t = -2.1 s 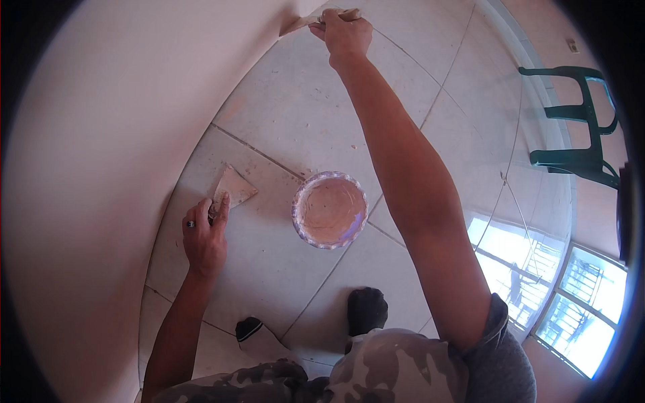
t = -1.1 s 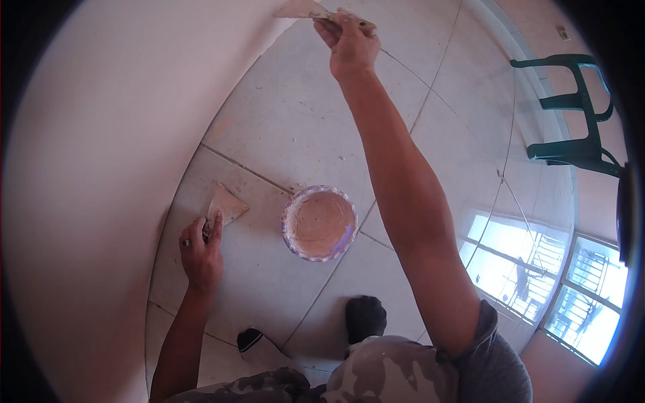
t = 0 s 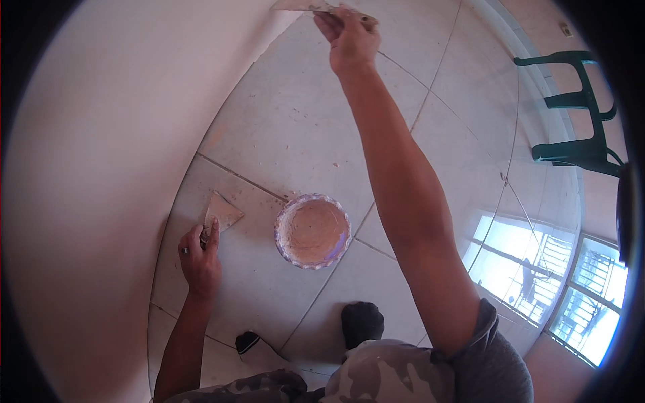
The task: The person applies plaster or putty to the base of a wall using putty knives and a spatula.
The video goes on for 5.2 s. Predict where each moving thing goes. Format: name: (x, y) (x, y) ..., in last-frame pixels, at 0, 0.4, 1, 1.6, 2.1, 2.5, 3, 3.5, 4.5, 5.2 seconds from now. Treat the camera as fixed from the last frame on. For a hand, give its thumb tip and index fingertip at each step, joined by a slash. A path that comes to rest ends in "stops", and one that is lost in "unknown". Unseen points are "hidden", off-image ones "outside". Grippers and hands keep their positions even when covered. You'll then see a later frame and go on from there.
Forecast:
plaster-coated putty knife: (314, 6) (288, 32) (295, 26) (384, 69) (377, 152) (366, 148) (345, 243) (345, 223) (326, 238) (316, 199)
wide silver putty knife: (216, 221) (212, 219) (209, 222) (186, 234) (208, 235) (191, 269) (221, 246) (263, 217) (242, 171) (252, 160)
purple plaster tub: (312, 231) (312, 231) (312, 231) (312, 231) (312, 231) (312, 231) (312, 231) (312, 231) (288, 221) (287, 222)
left hand: (206, 244)/(215, 220) (204, 244)/(214, 220) (199, 245)/(210, 221) (187, 252)/(176, 225) (205, 248)/(216, 246) (190, 282)/(203, 281) (246, 248)/(244, 258) (287, 224)/(283, 231) (267, 189)/(260, 192) (275, 186)/(263, 184)
right hand: (341, 9)/(340, 10) (310, 29)/(309, 28) (314, 33)/(315, 31) (426, 92)/(413, 88) (399, 154)/(393, 151) (390, 152)/(381, 146) (369, 258)/(364, 251) (356, 205)/(360, 204) (365, 251)/(357, 252) (348, 205)/(340, 198)

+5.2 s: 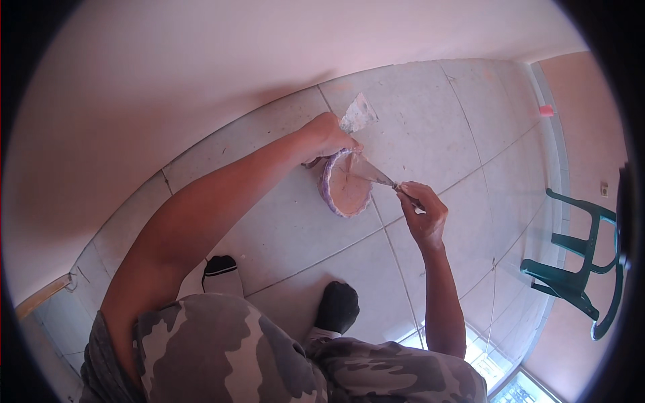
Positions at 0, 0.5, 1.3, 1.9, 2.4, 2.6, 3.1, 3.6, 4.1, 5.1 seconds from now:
plaster-coated putty knife: (383, 178) (379, 184) (377, 203) (370, 209) (367, 219) (358, 229) (362, 230) (358, 237) (359, 247) (352, 230)
wide silver putty knife: (352, 122) (359, 119) (368, 128) (362, 128) (349, 164) (351, 183) (336, 168) (352, 192) (356, 196) (350, 186)
purple plaster tub: (346, 182) (346, 183) (347, 189) (344, 188) (348, 202) (349, 210) (346, 204) (345, 217) (349, 220) (352, 216)
left hand: (357, 151)/(343, 145) (360, 152)/(348, 143) (366, 157)/(348, 146) (365, 160)/(346, 152) (360, 179)/(355, 168) (363, 192)/(359, 181) (349, 183)/(345, 173) (359, 202)/(359, 190) (359, 208)/(361, 195) (362, 201)/(358, 190)
right hand: (401, 197)/(402, 187) (404, 202)/(400, 188) (399, 219)/(392, 202) (384, 233)/(384, 216) (372, 250)/(377, 233) (361, 254)/(367, 239) (359, 256)/(366, 239) (361, 263)/(367, 246) (358, 271)/(363, 256) (355, 259)/(363, 240)

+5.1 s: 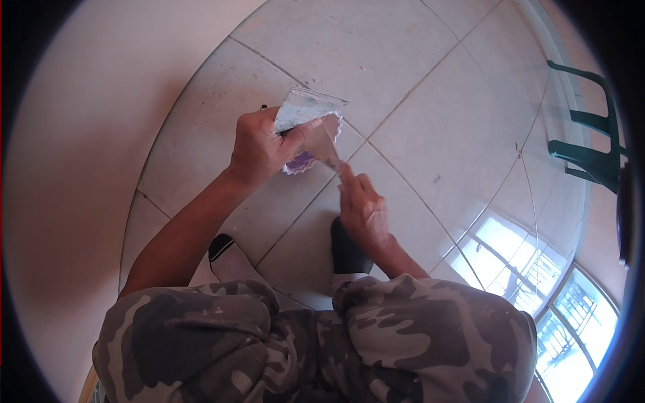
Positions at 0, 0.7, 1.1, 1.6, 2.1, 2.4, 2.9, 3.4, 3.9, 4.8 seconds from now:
plaster-coated putty knife: (331, 158) (322, 168) (311, 174) (338, 159) (343, 148) (335, 154) (330, 161) (336, 172) (321, 175) (319, 165)
wide silver putty knife: (294, 113) (276, 117) (249, 128) (247, 136) (268, 133) (270, 135) (262, 142) (258, 145) (256, 146) (253, 141)
purple plaster tub: (309, 144) (311, 141) (303, 144) (299, 134) (303, 134) (307, 136) (304, 136) (304, 138) (303, 137) (306, 133)
left hand: (314, 123)/(308, 114) (300, 124)/(296, 116) (275, 136)/(270, 127) (268, 148)/(263, 142) (285, 149)/(281, 137) (286, 150)/(282, 139) (280, 154)/(278, 146) (278, 155)/(277, 148) (276, 157)/(275, 150) (276, 150)/(274, 155)
right hand: (347, 188)/(347, 164) (342, 193)/(342, 171) (332, 198)/(330, 176) (350, 192)/(351, 170) (351, 178)/(355, 159) (344, 183)/(346, 167) (346, 188)/(348, 172) (345, 195)/(345, 181) (335, 200)/(334, 184) (332, 190)/(334, 172)

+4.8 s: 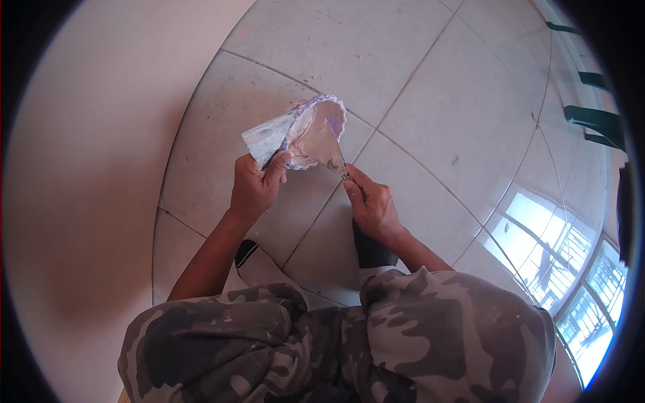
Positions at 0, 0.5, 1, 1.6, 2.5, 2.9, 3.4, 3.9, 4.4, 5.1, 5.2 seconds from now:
plaster-coated putty knife: (334, 161) (329, 166) (321, 168) (346, 137) (302, 8) outside outside outside stops
wide silver putty knife: (264, 146) (257, 149) (256, 143) (242, 143) (250, 50) (262, 25) (231, 81) (255, 17) (259, 19) outside (272, 1)
purple plaster tub: (313, 132) (311, 133) (313, 129) (293, 140) stops
left hand: (288, 153)/(287, 157) (280, 153)/(281, 164) (281, 148)/(285, 157) (256, 146)/(261, 159) (247, 66)/(244, 54) (259, 44)/(257, 30) (227, 100)/(223, 80) (251, 38)/(249, 20) (249, 28)/(248, 18) (268, 10)/(271, 25) (268, 11)/(271, 27)
right hand: (350, 185)/(350, 167) (345, 188)/(345, 173) (335, 191)/(327, 173) (366, 160)/(352, 145) (314, 19)/(312, 15) (312, 11)/(312, 5) (293, 16)/(299, 1) (310, 11)/(313, 4) (317, 17)/(315, 10) (312, 14)/(310, 5) (311, 14)/(309, 6)

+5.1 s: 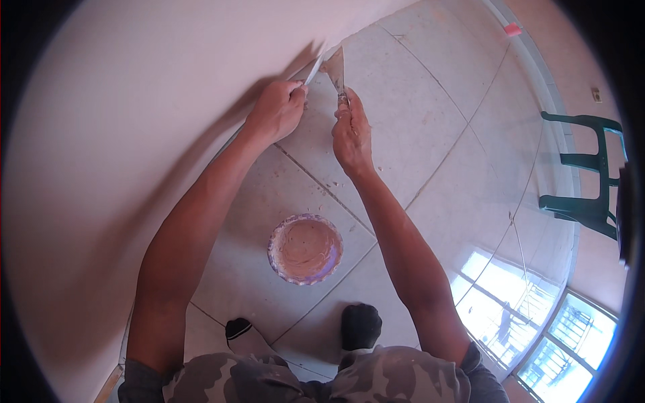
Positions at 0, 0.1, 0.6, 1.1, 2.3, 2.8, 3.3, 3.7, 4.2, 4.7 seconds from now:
plaster-coated putty knife: (339, 84) (339, 84) (343, 84) (338, 87) (343, 81) (341, 83) (342, 81) (346, 85) (342, 80) (353, 82)
wide silver putty knife: (310, 77) (310, 78) (311, 78) (294, 83) (284, 89) (284, 92) (279, 94) (277, 96) (278, 99) (271, 121)
left hand: (305, 89)/(301, 105) (304, 90)/(300, 106) (305, 91)/(300, 99) (288, 96)/(285, 111) (277, 106)/(279, 125) (276, 107)/(278, 126) (271, 111)/(272, 130) (269, 114)/(271, 134) (271, 116)/(272, 135) (260, 137)/(262, 156)
right hand: (345, 107)/(343, 92) (345, 106)/(342, 92) (347, 105)/(341, 95) (346, 107)/(341, 96) (349, 101)/(346, 89) (345, 102)/(344, 89) (345, 100)/(340, 89) (357, 102)/(344, 92) (354, 96)/(341, 88) (369, 92)/(359, 91)

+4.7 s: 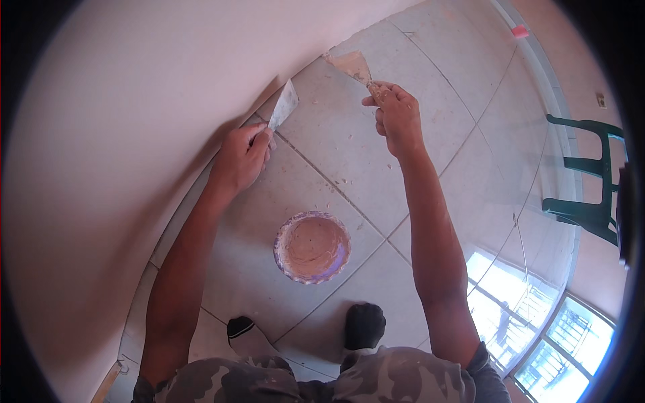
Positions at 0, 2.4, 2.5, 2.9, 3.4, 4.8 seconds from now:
plaster-coated putty knife: (364, 78) (360, 45) (361, 43) (348, 35) (369, 40) (386, 89)
wide silver putty knife: (279, 115) (270, 123) (270, 123) (268, 123) (267, 123) (286, 143)
left hand: (268, 131)/(269, 150) (258, 136)/(266, 155) (259, 136)/(266, 156) (259, 135)/(266, 156) (258, 136)/(265, 155) (273, 149)/(280, 167)
right hand: (381, 88)/(370, 87) (377, 37)/(382, 41) (378, 32)/(384, 39) (357, 14)/(369, 20) (391, 28)/(397, 34) (413, 120)/(412, 111)

